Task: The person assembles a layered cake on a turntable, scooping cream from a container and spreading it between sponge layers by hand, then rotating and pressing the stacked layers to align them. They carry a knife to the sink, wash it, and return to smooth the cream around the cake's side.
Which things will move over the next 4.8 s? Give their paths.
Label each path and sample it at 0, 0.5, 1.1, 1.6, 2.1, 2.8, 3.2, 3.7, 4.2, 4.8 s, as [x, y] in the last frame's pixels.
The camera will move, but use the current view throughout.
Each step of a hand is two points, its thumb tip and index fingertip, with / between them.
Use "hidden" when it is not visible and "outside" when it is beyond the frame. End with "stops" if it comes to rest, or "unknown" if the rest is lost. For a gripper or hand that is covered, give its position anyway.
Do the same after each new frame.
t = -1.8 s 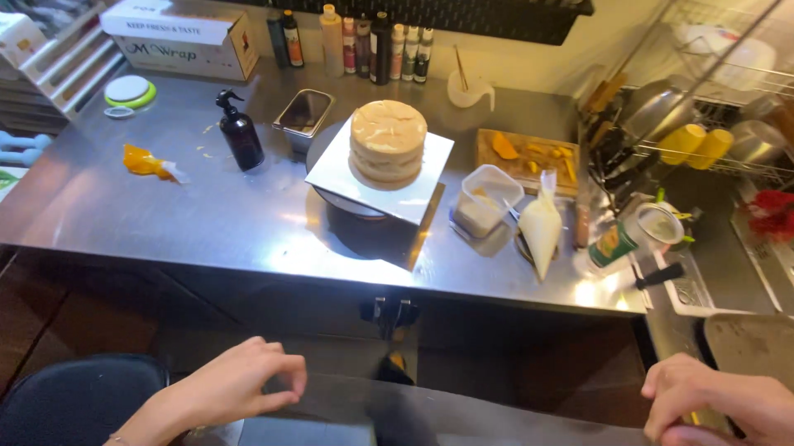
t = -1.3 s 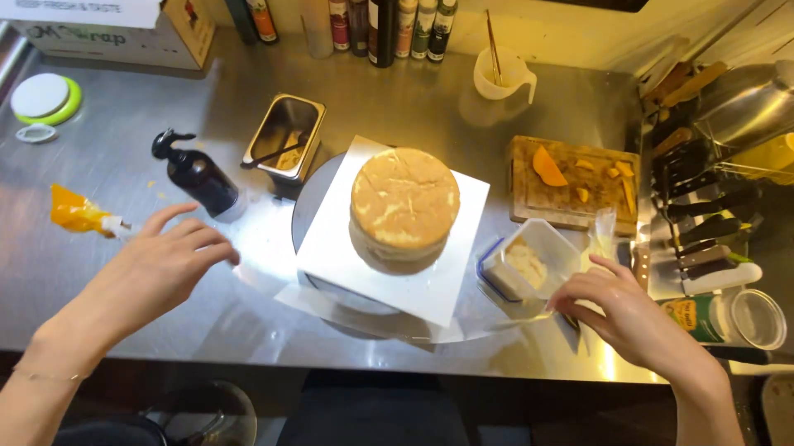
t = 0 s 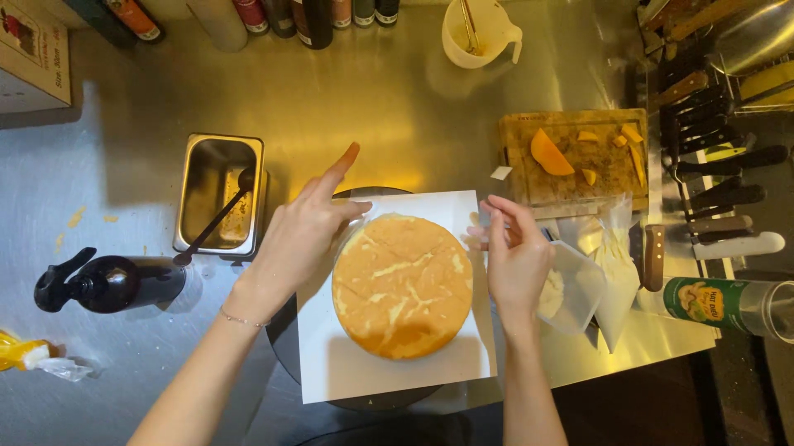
round layered sponge cake: [402, 286] [396, 298] [385, 307] [376, 340] [386, 372] [388, 378] [387, 376] [384, 367] [416, 324] [395, 308]
white square cake board: [395, 296] [380, 305] [375, 310] [368, 333] [370, 363] [378, 362] [378, 361] [379, 353] [400, 327] [389, 313]
clear plastic cake collar strip: [402, 354] [402, 220] [373, 226] [359, 272] [354, 322] [357, 328] [354, 324] [370, 301] [353, 324] [383, 368]
left hand: [349, 224]/[366, 208] [358, 236]/[378, 229] [360, 241]/[385, 232] [336, 294]/[359, 279] [345, 349]/[349, 342] [330, 352]/[334, 331] [320, 355]/[334, 337] [315, 326]/[329, 313] [353, 267]/[375, 264] [384, 322]/[385, 259]
right hand: [492, 213]/[489, 199] [450, 212]/[436, 193] [432, 223]/[390, 223] [399, 270]/[372, 266] [390, 317]/[365, 313] [389, 322]/[371, 321] [389, 322]/[374, 320] [452, 301]/[432, 290] [500, 322]/[494, 292] [423, 306]/[434, 272]

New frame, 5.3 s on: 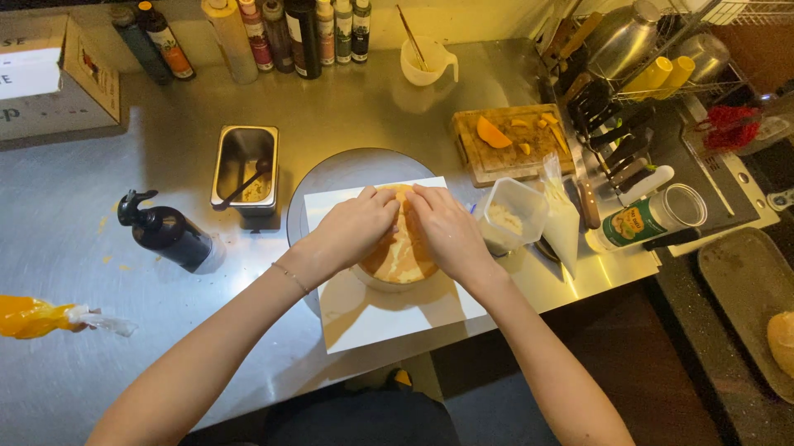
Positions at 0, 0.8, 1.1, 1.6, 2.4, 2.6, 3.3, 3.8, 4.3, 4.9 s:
round layered sponge cake: [398, 238] [402, 243] [402, 240] [403, 240] [405, 233] [405, 232] [399, 242] [398, 253] [399, 247] [421, 199]
white square cake board: [391, 261] [391, 261] [391, 261] [391, 261] [391, 261] [391, 261] [391, 261] [391, 261] [390, 267] [413, 216]
clear plastic cake collar strip: [398, 286] [408, 295] [409, 295] [407, 287] [408, 276] [410, 280] [408, 295] [403, 302] [388, 297] [399, 240]
left hand: [394, 230]/[387, 213] [403, 307]/[382, 295] [397, 282]/[379, 277] [376, 237]/[387, 213] [394, 235]/[394, 201] [385, 232]/[372, 222] [400, 303]/[366, 298] [391, 248]/[379, 231] [290, 256]/[317, 262] [332, 279]/[344, 278]
right hand: [422, 218]/[414, 190] [437, 292]/[418, 282] [435, 276]/[422, 258] [430, 275]/[400, 206] [413, 216]/[412, 201] [444, 233]/[449, 224] [438, 289]/[433, 283] [410, 241]/[405, 214] [506, 283]/[498, 269] [454, 273]/[481, 261]

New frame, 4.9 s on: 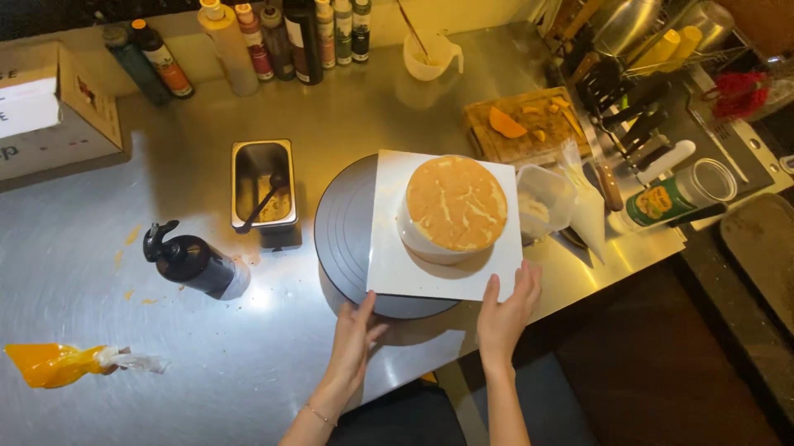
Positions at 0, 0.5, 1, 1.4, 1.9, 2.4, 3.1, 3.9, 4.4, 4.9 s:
round layered sponge cake: [454, 208] [432, 199] stops
white square cake board: [445, 227] [425, 216] [424, 216] [416, 215] stops
dark round cake turntable: [399, 237] [401, 234] [418, 229] stops
clear plastic cake collar strip: [437, 251] [422, 243] [421, 250] [415, 250] stops
left hand: [373, 298]/[383, 296] [408, 326]/[389, 289] [425, 318]/[417, 283] [417, 325]/[410, 287] [420, 324]/[410, 287] [421, 322]/[411, 285] stops
right hand: [493, 278]/[518, 263] [476, 253]/[496, 228] [455, 267]/[455, 258] [457, 253]/[457, 245] [459, 249]/[457, 242] [460, 245]/[457, 240] [457, 244]/[463, 240] [456, 249]/[452, 245] stops

